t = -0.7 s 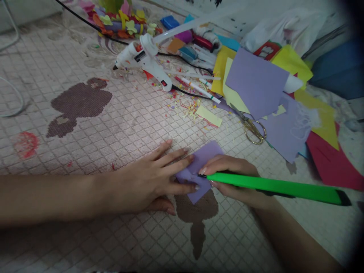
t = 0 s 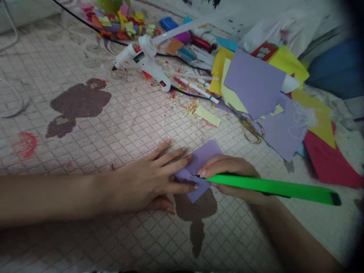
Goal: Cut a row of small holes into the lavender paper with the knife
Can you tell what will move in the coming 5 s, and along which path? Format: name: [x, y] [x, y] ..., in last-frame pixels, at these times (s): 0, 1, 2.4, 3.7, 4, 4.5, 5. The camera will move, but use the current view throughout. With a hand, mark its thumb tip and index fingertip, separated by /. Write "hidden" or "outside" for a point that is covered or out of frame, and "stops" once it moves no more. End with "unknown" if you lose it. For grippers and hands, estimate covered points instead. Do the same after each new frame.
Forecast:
green utility knife: [267, 187] [276, 192] [263, 180] [267, 185] [267, 186] [272, 191] [271, 195]
right hand: [210, 184]/[204, 180] [210, 178]/[205, 174] [212, 187]/[200, 181] [209, 183]/[200, 177] [208, 182]/[200, 178] [209, 178]/[204, 176] [208, 177]/[202, 176]

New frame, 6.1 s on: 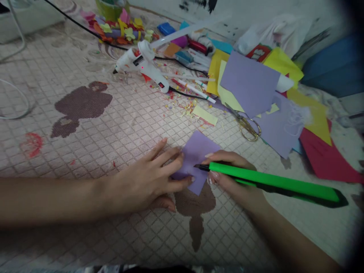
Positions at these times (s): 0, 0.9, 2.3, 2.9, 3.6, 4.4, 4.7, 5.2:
green utility knife: [268, 181] [269, 176] [257, 179] [257, 178] [256, 179] [261, 181] [260, 183] [258, 183]
small lavender paper rectangle: [195, 162] [191, 160] [187, 160] stops
right hand: [210, 169]/[207, 161] [221, 160]/[214, 154] [206, 174]/[197, 170] [204, 174]/[196, 170] [205, 174]/[195, 171] [208, 170]/[201, 169] [207, 173]/[197, 172] [206, 172]/[196, 172]

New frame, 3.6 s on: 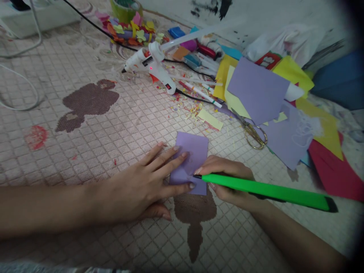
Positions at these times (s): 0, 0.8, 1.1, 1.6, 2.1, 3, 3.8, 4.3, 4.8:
green utility knife: [263, 190] [269, 193] [267, 195] [266, 195] [266, 195] [268, 198] [272, 209] stops

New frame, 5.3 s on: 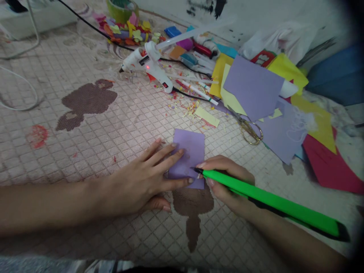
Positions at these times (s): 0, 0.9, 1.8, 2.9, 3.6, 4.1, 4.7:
green utility knife: [268, 200] [260, 181] [266, 205] [267, 188] [264, 197] [262, 199] [262, 199]
left hand: [171, 207]/[190, 182] [170, 214]/[191, 184] [170, 216]/[190, 184] [172, 216]/[190, 185] stops
right hand: [209, 175]/[201, 171] [207, 166]/[203, 165] [205, 174]/[197, 173] [210, 171]/[204, 166] [205, 175]/[197, 172] [204, 174]/[196, 173] [202, 175]/[193, 174]

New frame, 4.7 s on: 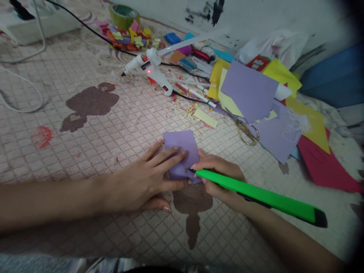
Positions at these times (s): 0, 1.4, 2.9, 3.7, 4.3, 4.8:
green utility knife: [257, 195] [258, 203] [260, 201] [261, 193] [261, 180] [255, 164]
left hand: [174, 212]/[189, 184] [174, 211]/[191, 183] [174, 211]/[191, 183] [175, 210]/[191, 182] [173, 210]/[190, 182] [175, 204]/[190, 170]
right hand: [202, 174]/[193, 173] [200, 177]/[192, 173] [203, 174]/[195, 174] [206, 173]/[199, 169] [212, 168]/[208, 161] [221, 158]/[221, 150]

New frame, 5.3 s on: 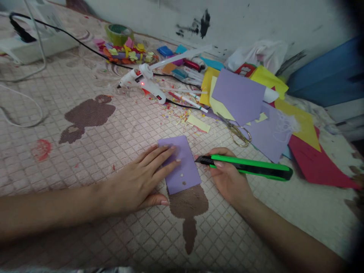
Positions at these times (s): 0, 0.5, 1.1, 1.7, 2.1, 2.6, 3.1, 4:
green utility knife: [245, 166] [245, 168] [249, 165] [243, 159] [244, 162] [241, 161] [251, 171] [249, 185]
left hand: [172, 208]/[179, 164] [170, 195]/[176, 179] [170, 188]/[171, 188] [171, 197]/[183, 169] [171, 194]/[181, 160] [169, 180]/[174, 151] [168, 180]/[176, 155] [168, 205]/[177, 201]
right hand: [213, 162]/[212, 155] [211, 164]/[210, 156] [213, 159]/[213, 152] [217, 154]/[215, 147] [215, 157]/[212, 150] [211, 155]/[209, 148] [208, 158]/[208, 147] [202, 172]/[196, 163]

